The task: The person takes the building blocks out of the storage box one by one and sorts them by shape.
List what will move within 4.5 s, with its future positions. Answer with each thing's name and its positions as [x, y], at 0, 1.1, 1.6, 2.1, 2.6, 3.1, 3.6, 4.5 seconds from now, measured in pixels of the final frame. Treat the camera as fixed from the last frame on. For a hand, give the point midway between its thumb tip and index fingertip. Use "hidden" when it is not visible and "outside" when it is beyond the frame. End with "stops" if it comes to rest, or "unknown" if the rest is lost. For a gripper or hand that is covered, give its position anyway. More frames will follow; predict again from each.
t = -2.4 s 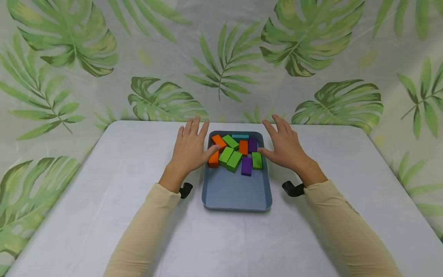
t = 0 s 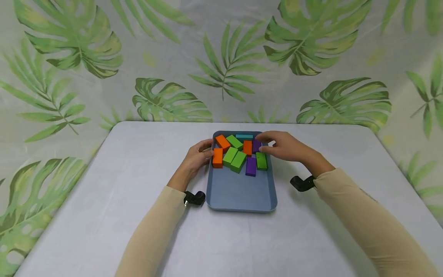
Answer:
orange block: [217, 158] [217, 158] [217, 158] [219, 157] [221, 154] [222, 153] [222, 152] [236, 146]
right hand: [261, 144] [226, 149] [220, 157] [221, 157] [222, 153] [223, 153] [221, 151] [236, 146]

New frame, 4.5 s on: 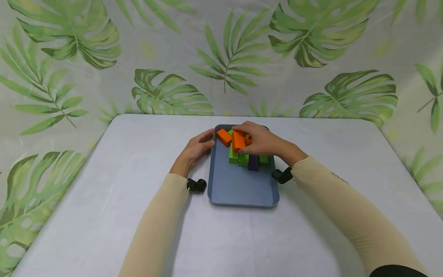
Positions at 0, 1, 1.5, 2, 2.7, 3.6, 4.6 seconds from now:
orange block: [238, 141] [295, 145] [297, 147] [292, 137] [286, 134] stops
right hand: [238, 140] [294, 145] [296, 145] [290, 136] [288, 132] [293, 134] [250, 134]

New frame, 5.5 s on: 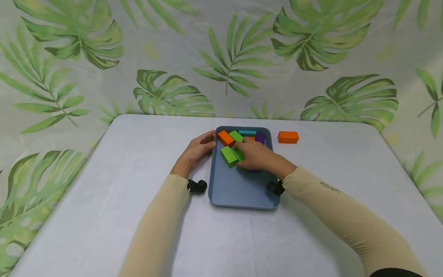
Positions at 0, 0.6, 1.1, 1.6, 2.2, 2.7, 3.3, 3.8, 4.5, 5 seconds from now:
green block: [239, 155] [237, 158] [237, 158] [243, 152] [262, 140] [290, 133] [310, 132] [308, 137] stops
right hand: [237, 157] [241, 159] [240, 158] [246, 152] [265, 140] [292, 133] [314, 132] [312, 135] [308, 137] [307, 137]

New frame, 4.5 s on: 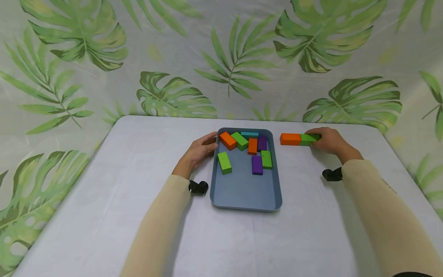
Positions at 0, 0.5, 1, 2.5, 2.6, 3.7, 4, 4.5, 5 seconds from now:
green block: [224, 162] [224, 162] [224, 162] [224, 162] [224, 162] [224, 162] [227, 163] [227, 162] [240, 150]
right hand: [311, 139] [310, 139] [308, 139] [253, 139] [247, 144] [229, 159] [231, 161] [230, 161] [243, 151]

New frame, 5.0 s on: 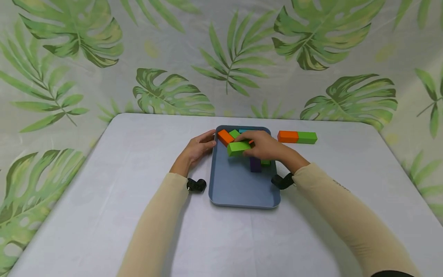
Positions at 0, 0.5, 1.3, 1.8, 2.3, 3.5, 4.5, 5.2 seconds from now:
green block: [238, 148] [270, 139] [318, 138] [330, 136] [330, 138] [326, 139] stops
right hand: [241, 148] [274, 140] [315, 139] [331, 137] [333, 138] [326, 139] [330, 129] [285, 125]

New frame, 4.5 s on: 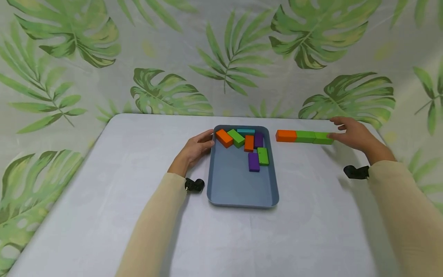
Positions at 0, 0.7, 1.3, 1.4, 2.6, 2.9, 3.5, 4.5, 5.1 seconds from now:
green block: [236, 138] [236, 138] [236, 138] [236, 138] [232, 141] [234, 138] [253, 132] [304, 147] [299, 149]
right hand: [329, 128] [283, 125] [246, 133] [242, 136] [236, 140] [237, 137] [254, 132] [305, 148] [301, 149]

